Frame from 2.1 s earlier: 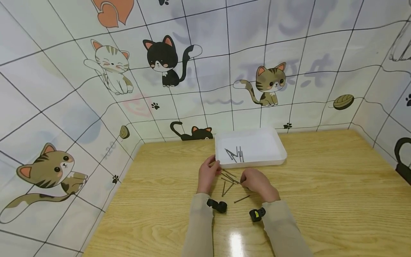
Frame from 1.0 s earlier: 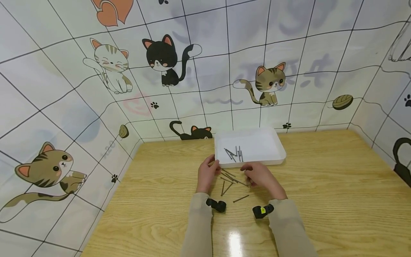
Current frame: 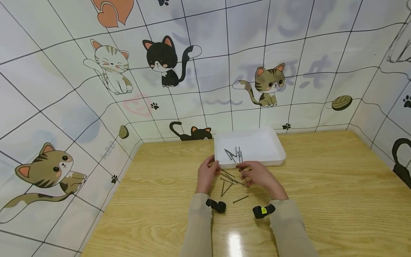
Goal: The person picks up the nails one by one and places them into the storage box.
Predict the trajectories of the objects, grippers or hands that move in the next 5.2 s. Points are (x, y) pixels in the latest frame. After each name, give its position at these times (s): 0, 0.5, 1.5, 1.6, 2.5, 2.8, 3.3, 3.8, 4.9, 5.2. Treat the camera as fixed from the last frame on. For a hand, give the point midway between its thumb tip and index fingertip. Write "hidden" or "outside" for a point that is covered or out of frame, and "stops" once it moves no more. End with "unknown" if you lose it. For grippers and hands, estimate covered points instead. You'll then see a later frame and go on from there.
dark metal nail: (242, 172) (243, 165) (244, 146) (244, 146) (240, 152) (240, 152) (239, 153) (238, 153) hidden hidden
right hand: (241, 169) (242, 162) (246, 143) (245, 144) (243, 148) (243, 148) (243, 149) (242, 147) (236, 155) (235, 158)

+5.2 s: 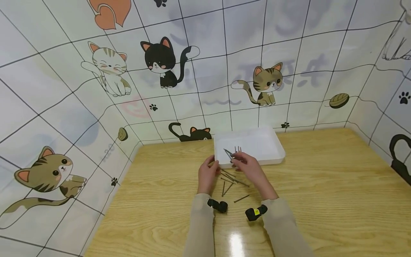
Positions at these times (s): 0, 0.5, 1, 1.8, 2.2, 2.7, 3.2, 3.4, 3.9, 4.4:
dark metal nail: (228, 177) (228, 177) (228, 177) (232, 180) (233, 180) (234, 178) (230, 172) (229, 166) (236, 156) (244, 155)
right hand: (235, 158) (234, 166) (237, 173) (236, 182) (235, 184) (236, 181) (232, 171) (232, 165) (239, 154) (246, 152)

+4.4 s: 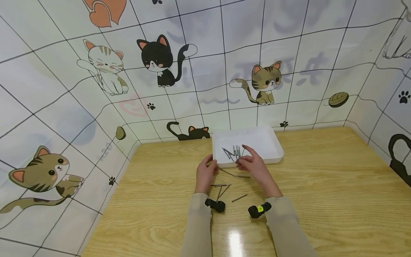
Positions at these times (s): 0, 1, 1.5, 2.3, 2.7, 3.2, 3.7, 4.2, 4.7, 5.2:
right hand: (244, 152) (245, 143) (244, 149) (244, 150) (244, 151) (244, 150) (242, 143) (243, 146) (248, 155) (237, 166)

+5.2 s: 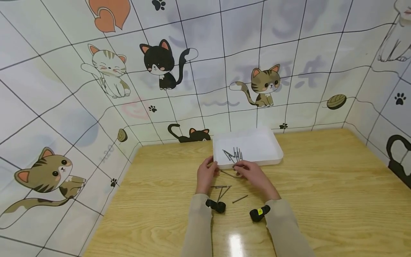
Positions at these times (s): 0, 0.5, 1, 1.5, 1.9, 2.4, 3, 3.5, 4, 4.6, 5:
right hand: (237, 167) (239, 169) (251, 166) (247, 172) (245, 176) (247, 177) (250, 177) stops

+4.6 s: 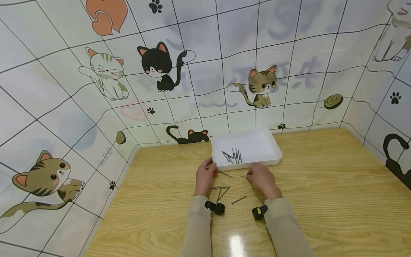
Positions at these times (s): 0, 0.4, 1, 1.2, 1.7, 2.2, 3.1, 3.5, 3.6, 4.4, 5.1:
dark metal nail: (245, 178) (246, 178) (245, 179) (245, 180) (245, 179) (243, 175) (252, 150) (257, 146) (258, 145) (247, 140) (243, 144)
right hand: (250, 178) (252, 179) (251, 183) (249, 181) (249, 179) (247, 177) (253, 150) (255, 143) (256, 141) (244, 138) (243, 145)

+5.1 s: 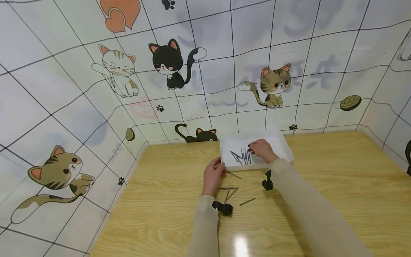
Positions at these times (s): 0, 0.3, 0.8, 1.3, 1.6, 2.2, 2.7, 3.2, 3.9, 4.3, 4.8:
dark metal nail: (253, 145) (254, 146) (254, 148) (250, 151) (249, 154) stops
right hand: (252, 146) (254, 147) (254, 148) (252, 149) (251, 149) (251, 149) (250, 144) (249, 150) (249, 162) (244, 174) (243, 188)

